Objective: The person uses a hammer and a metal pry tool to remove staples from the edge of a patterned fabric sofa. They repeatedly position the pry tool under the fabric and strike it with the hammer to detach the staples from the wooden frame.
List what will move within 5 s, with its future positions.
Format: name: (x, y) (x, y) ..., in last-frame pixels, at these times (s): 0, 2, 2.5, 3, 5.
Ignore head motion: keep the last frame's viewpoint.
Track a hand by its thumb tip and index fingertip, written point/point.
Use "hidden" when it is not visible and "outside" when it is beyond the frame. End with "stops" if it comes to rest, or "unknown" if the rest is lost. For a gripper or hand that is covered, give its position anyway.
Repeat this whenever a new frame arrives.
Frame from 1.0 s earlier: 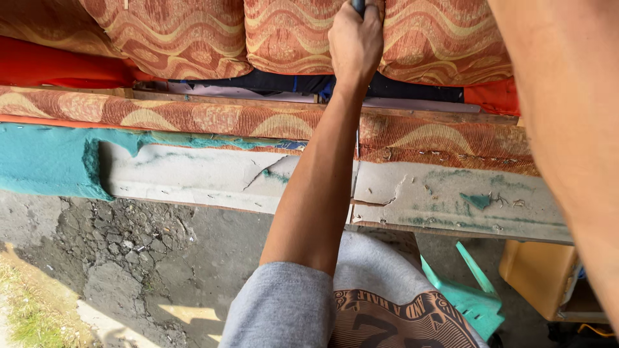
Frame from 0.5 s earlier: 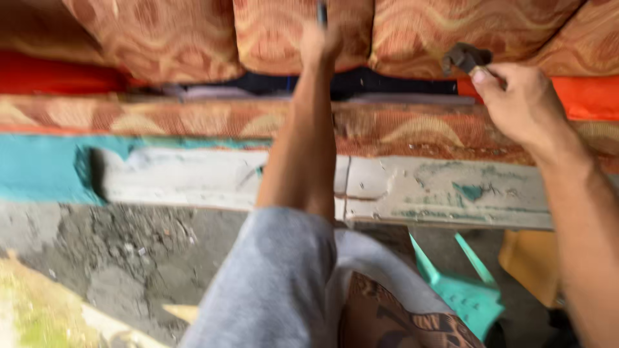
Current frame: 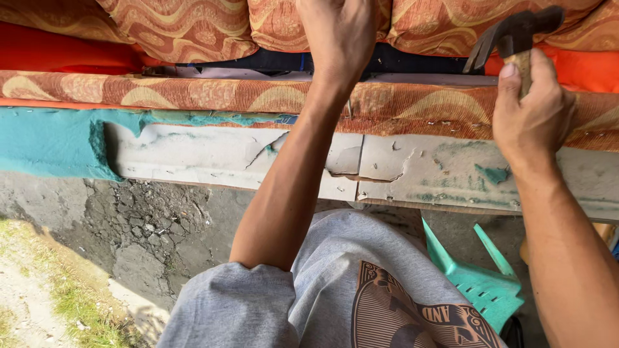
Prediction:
claw hammer with wooden handle: (517, 50) hidden (456, 15) (472, 60) hidden
metal pry tool with dark handle: (347, 92) hidden hidden (352, 65) hidden
left hand: outside/(351, 4) outside/(386, 0) outside outside unknown

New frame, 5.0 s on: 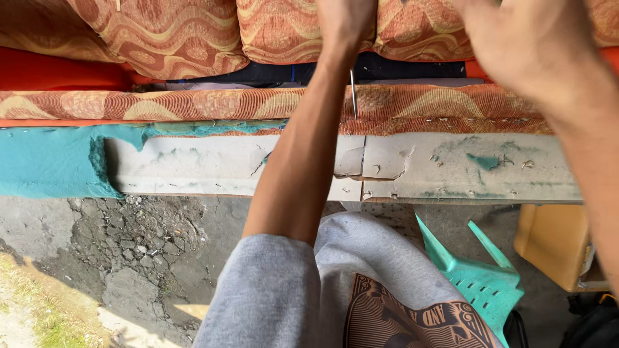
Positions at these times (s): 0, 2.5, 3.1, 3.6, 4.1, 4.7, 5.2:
metal pry tool with dark handle: hidden (349, 82) (336, 82) (331, 63) (331, 94) (321, 76) hidden

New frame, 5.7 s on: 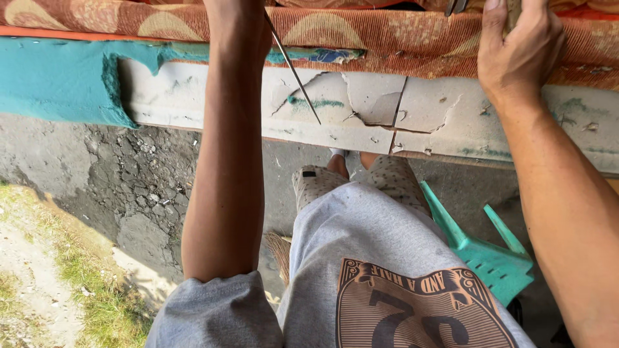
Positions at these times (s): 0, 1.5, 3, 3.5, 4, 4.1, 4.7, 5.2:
claw hammer with wooden handle: (509, 8) outside hidden hidden hidden outside outside outside
metal pry tool with dark handle: hidden outside outside outside (374, 19) (375, 23) (368, 63) outside
right hand: (503, 11)/(503, 8) (525, 15)/(530, 18) unknown

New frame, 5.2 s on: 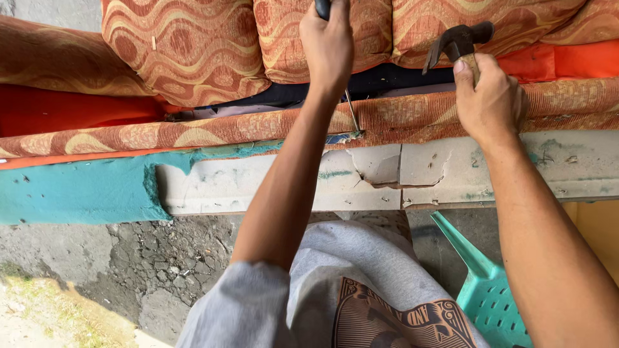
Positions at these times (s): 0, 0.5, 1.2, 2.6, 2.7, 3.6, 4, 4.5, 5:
metal pry tool with dark handle: (344, 85) (345, 70) (316, 44) (319, 165) (321, 164) (333, 139) (321, 148) (228, 193) (252, 124)
left hand: outside/(342, 28) (349, 26)/(348, 41) (332, 15)/(336, 39) (362, 153)/(351, 134) (362, 150)/(352, 131) (335, 147)/(327, 147) (327, 155)/(318, 161) (238, 196)/(236, 196) (272, 125)/(264, 116)
right hand: (460, 66)/(470, 64) (458, 70)/(467, 66) (468, 66)/(475, 70) (464, 61)/(475, 64) (464, 61)/(475, 63) (463, 63)/(472, 67) (463, 67)/(470, 69) (465, 79)/(475, 69) (469, 72)/(478, 75)

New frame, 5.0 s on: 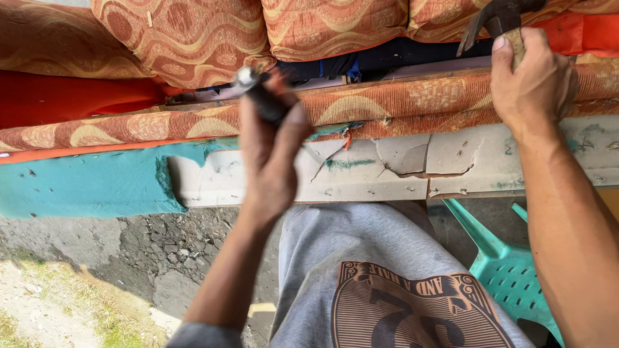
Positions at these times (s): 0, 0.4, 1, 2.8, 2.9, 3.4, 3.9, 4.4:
claw hammer with wooden handle: (507, 25) (509, 26) (509, 28) hidden outside (502, 52) (509, 44) (508, 45)
metal pry tool with dark handle: (276, 112) (351, 73) (367, 75) (358, 83) (354, 67) (344, 62) outside (349, 66)
left hand: (297, 113)/(288, 102) (388, 44)/(384, 76) (404, 48)/(399, 80) outside outside outside outside/(387, 9) outside
right hand: (505, 45)/(513, 48) (510, 41)/(519, 44) (512, 46)/(517, 46) outside/(498, 3) (489, 8)/(493, 20) (502, 65)/(504, 63) stops

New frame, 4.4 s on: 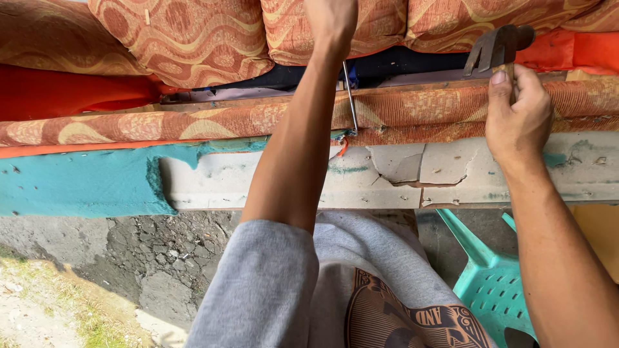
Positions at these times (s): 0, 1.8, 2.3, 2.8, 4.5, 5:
claw hammer with wooden handle: (503, 60) hidden hidden (438, 57) hidden hidden
metal pry tool with dark handle: (346, 72) hidden (351, 111) (350, 93) hidden (345, 43)
left hand: outside/(351, 4) outside/(377, 34) outside/(356, 10) outside/(344, 1) outside/(359, 3) outside/(352, 7)

